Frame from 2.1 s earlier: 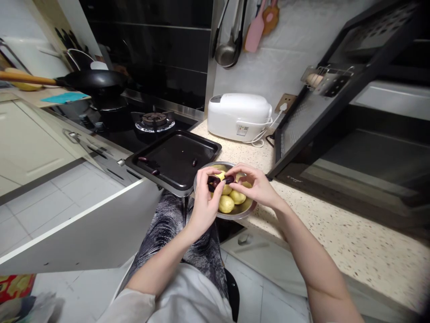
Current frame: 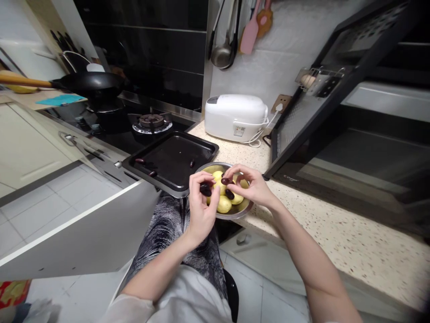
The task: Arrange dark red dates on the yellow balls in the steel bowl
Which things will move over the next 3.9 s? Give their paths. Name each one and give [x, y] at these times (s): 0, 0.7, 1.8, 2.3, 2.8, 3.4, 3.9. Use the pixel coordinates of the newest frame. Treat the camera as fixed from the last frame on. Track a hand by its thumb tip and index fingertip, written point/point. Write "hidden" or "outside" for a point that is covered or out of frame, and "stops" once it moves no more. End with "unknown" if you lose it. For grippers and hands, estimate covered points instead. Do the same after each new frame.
dark red date: [226, 181] [218, 194] stops
dark red date: hidden hidden hidden hidden [203, 176] [217, 177] [214, 178]
left hand: [219, 187]/[214, 182] [206, 187]/[204, 180] [211, 187]/[215, 184] [202, 185]/[212, 171] [209, 178]/[202, 171] [215, 177]/[222, 176] [174, 165]/[170, 156]
right hand: [225, 185]/[227, 181] [222, 194]/[219, 193] [228, 176]/[225, 179] stops

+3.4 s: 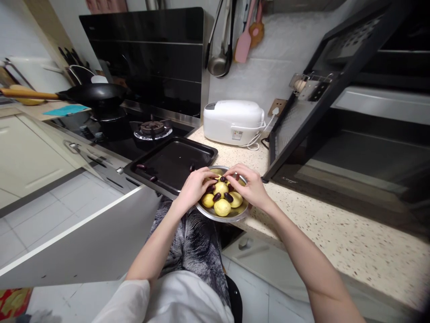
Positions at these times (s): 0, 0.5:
left hand: [214, 180]/[221, 180] [174, 170]/[170, 161]

